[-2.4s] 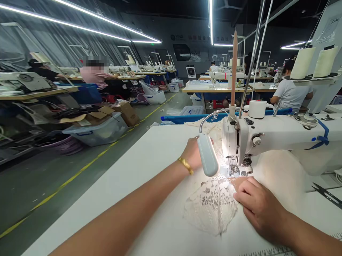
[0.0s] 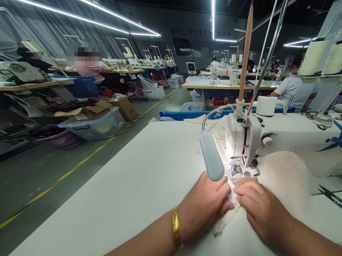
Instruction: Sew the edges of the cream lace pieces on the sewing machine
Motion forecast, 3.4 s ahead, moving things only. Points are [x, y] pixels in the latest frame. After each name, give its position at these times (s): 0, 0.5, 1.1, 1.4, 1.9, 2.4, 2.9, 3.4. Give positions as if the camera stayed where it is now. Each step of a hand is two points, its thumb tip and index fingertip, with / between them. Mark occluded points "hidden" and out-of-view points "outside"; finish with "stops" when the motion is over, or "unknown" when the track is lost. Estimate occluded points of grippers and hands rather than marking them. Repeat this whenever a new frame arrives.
cream lace piece: [229, 206] [230, 196] [229, 194] [229, 194] [232, 186] [232, 185] [233, 182] [233, 180]
left hand: [235, 201]/[225, 202] [232, 195]/[232, 181] [229, 191]/[232, 178] [229, 190]/[233, 178] [227, 188]/[229, 200] [228, 188]/[233, 198] [226, 185]/[232, 193] [227, 183]/[230, 192]
right hand: [253, 204]/[235, 205] [253, 203]/[235, 201] [252, 204]/[235, 201] [252, 203]/[236, 201] [251, 201]/[238, 204] [250, 200]/[236, 203] [247, 195]/[242, 204] [245, 190]/[236, 193]

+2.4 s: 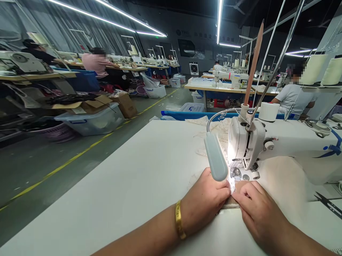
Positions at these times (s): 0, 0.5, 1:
right hand: [248, 204]/[234, 206] [246, 198]/[240, 208] [244, 193]/[235, 195]

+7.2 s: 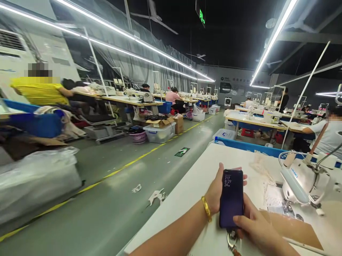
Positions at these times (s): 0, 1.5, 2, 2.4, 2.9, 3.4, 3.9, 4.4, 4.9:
right hand: [232, 219]/[230, 205] [237, 209]/[233, 209] [233, 211]/[232, 204] [235, 217]/[231, 203] [235, 215]/[230, 201] [238, 207]/[232, 199] [239, 205]/[232, 197] [238, 207]/[232, 201] [237, 213]/[232, 199]

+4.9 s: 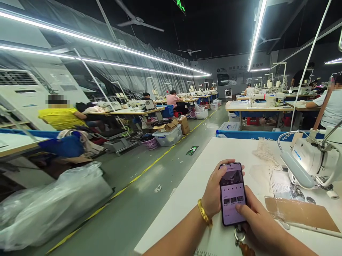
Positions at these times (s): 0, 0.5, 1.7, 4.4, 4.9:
black smartphone with gourd keychain: [233, 193] [233, 194] [232, 192] [239, 189] [232, 194]
left hand: [228, 166]/[233, 162] [232, 175]/[234, 162] [228, 167]/[232, 161] [233, 158]/[238, 158] [223, 160]/[234, 162]
right hand: [235, 205]/[230, 190] [235, 203]/[229, 194] [240, 222]/[229, 191] [236, 208]/[232, 184] [238, 221]/[228, 193]

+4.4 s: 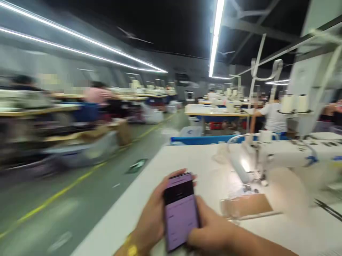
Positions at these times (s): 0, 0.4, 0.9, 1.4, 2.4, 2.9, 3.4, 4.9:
black smartphone with gourd keychain: [181, 213] [169, 224] stops
left hand: [174, 176]/[184, 173] [156, 183]/[177, 180] [162, 187]/[176, 180] [157, 188]/[175, 181] [155, 187]/[175, 181] [164, 209]/[175, 180] [157, 188]/[175, 181] [155, 188]/[175, 181]
right hand: [175, 240]/[174, 209] outside/[166, 224] [175, 255]/[166, 223] outside/[165, 225] outside/[166, 224] [174, 255]/[168, 221] stops

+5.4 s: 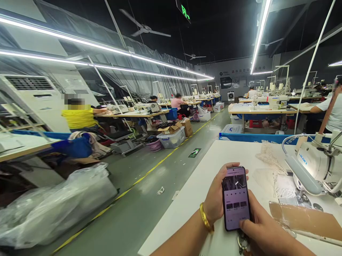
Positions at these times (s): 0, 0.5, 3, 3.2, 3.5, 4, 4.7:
right hand: [242, 226]/[233, 194] [243, 226]/[232, 194] [242, 226]/[231, 194] [242, 225]/[232, 193] [242, 227]/[232, 194] [242, 225]/[232, 193] [233, 204]/[234, 196]

